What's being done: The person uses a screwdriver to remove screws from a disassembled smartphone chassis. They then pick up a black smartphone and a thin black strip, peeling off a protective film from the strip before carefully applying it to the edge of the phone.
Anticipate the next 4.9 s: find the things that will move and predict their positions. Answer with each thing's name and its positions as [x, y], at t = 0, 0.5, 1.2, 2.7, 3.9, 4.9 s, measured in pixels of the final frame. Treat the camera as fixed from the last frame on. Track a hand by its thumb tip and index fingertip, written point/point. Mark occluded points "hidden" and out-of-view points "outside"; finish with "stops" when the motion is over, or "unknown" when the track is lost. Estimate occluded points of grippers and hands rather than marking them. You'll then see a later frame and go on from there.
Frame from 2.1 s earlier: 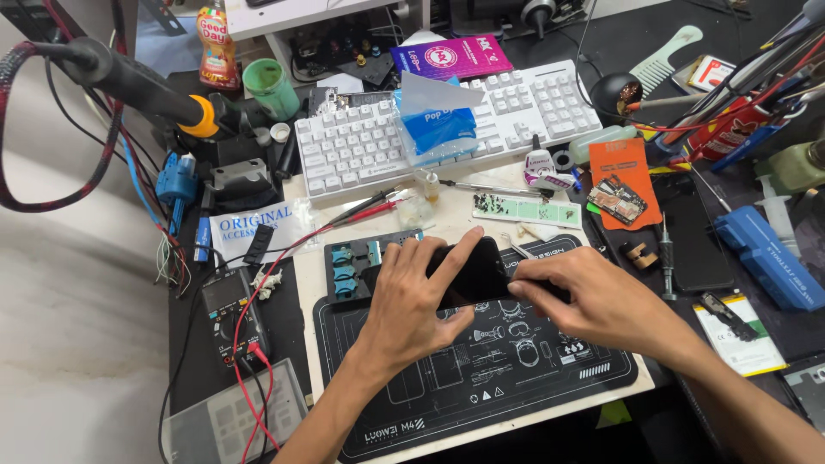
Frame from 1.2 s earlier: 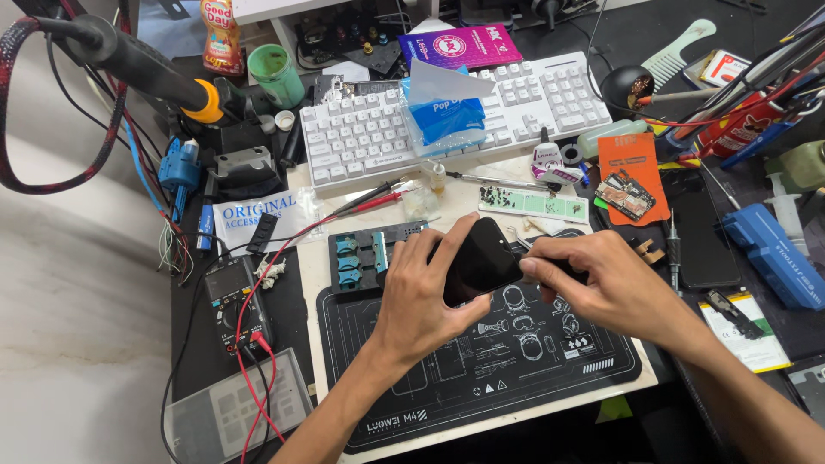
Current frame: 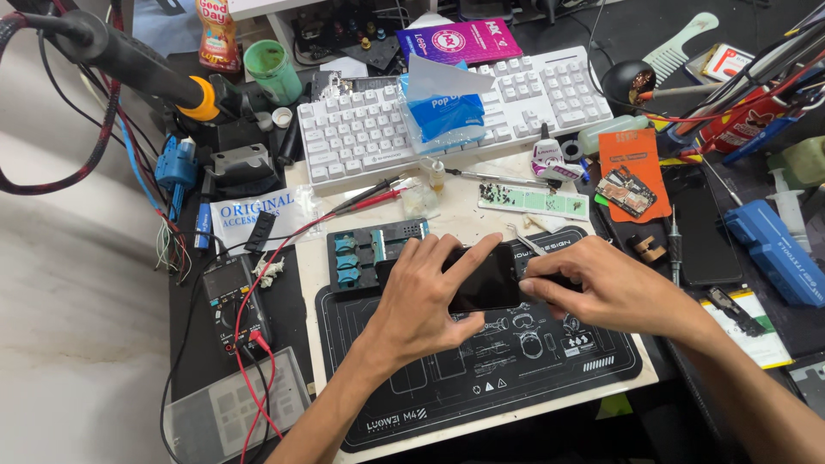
black smartphone chassis with screen: [467, 278] [472, 264] [474, 263] [477, 279] [487, 276] [481, 285]
thin black strip with round cutouts: [557, 277] [560, 260] [563, 253] [566, 273] [567, 258] [564, 262]
left hand: [480, 316]/[496, 231] [483, 301]/[482, 217] [504, 298]/[471, 218] [510, 312]/[476, 241] [507, 308]/[476, 231] [515, 321]/[497, 245]
right hand: [521, 288]/[541, 305] [522, 270]/[519, 267] [525, 264]/[520, 244] [522, 271]/[522, 252] [527, 256]/[524, 240] [527, 265]/[524, 246]

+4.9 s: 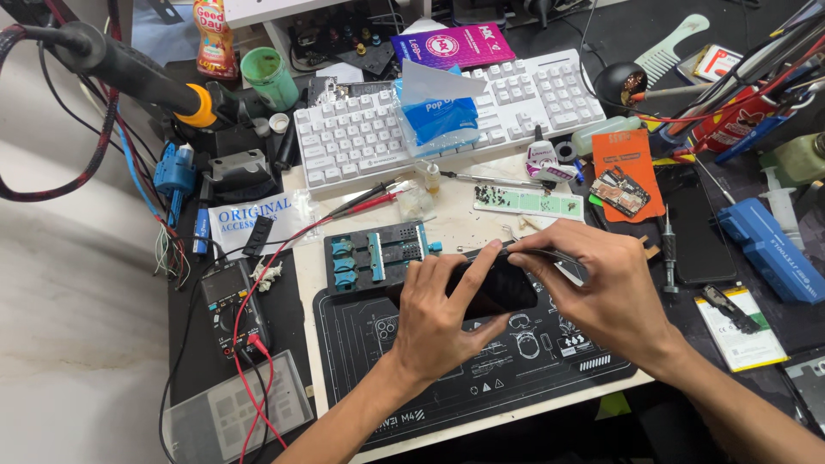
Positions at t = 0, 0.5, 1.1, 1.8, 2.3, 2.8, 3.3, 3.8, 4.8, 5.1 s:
black smartphone chassis with screen: [477, 286] [479, 287] [478, 291] [471, 293] [461, 269] [425, 231] [416, 233] [415, 235] [416, 243] [415, 243]
thin black strip with round cutouts: [557, 262] [557, 258] [556, 271] [557, 273] [575, 252] [542, 268] [527, 270] [517, 276] [520, 293] [523, 299]
left hand: [510, 321]/[492, 246] [508, 319]/[498, 247] [511, 322]/[483, 247] [502, 318]/[482, 268] [492, 287]/[452, 249] [432, 250]/[358, 196] [433, 247]/[352, 204] [431, 245]/[352, 208] [432, 248]/[364, 209] [431, 249]/[366, 210]
right hand: [521, 266]/[517, 247] [519, 266]/[513, 247] [526, 280]/[515, 262] [523, 283]/[517, 274] [538, 259]/[536, 243] [507, 267]/[508, 244] [503, 267]/[497, 244] [497, 268]/[490, 249] [510, 286]/[486, 263] [509, 287]/[486, 265]

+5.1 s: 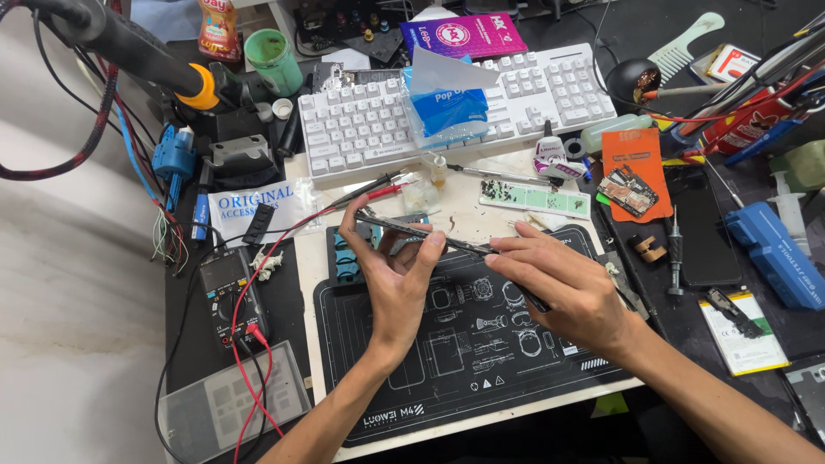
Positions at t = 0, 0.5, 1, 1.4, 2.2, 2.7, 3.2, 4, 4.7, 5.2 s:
black smartphone chassis with screen: [420, 233] [422, 234] [426, 237] [427, 239] [420, 240] [435, 242] [428, 243] [444, 241] [428, 301] [424, 300]
thin black strip with round cutouts: [528, 294] [520, 280] [511, 282] [513, 280] hidden hidden hidden [529, 274] [513, 359] [502, 352]
left hand: [436, 240]/[370, 199] [445, 243]/[377, 202] [460, 253]/[389, 206] [462, 253]/[390, 204] [443, 240]/[367, 200] [457, 249]/[378, 189] [441, 244]/[364, 187] [469, 263]/[411, 198] [405, 350]/[401, 248] [417, 336]/[400, 249]
right hand: [514, 281]/[493, 258] [500, 273]/[489, 252] [488, 273]/[482, 255] [486, 269]/[483, 253] [481, 280]/[492, 265] [507, 268]/[518, 256] [522, 305]/[514, 250] [505, 273]/[506, 251] [512, 334]/[497, 313] [506, 342]/[495, 329]

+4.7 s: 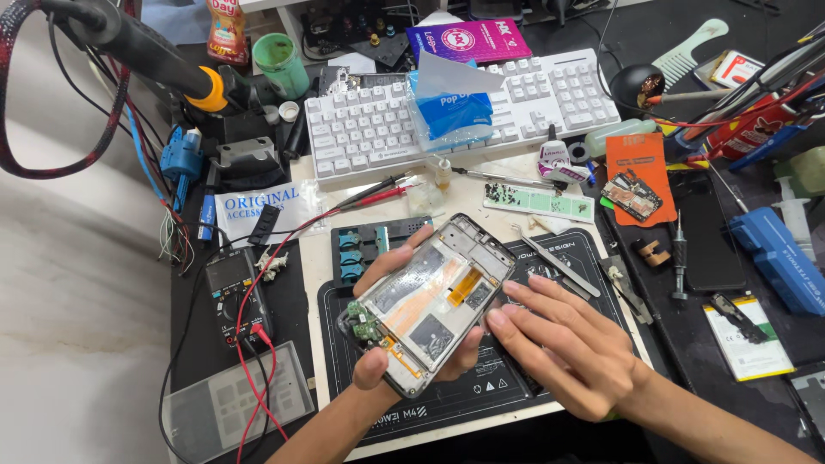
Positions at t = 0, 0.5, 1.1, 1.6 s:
black smartphone chassis with screen: [432, 303] [428, 302] [432, 302] [432, 270]
thin black strip with round cutouts: [516, 361] [505, 354] [505, 360] [507, 340]
left hand: [409, 351]/[405, 250] [421, 337]/[404, 251] [425, 347]/[407, 254] [461, 299]/[381, 262]
right hand: [515, 337]/[500, 315] [508, 344]/[497, 332] [500, 342]/[494, 335] [508, 313]/[497, 290]

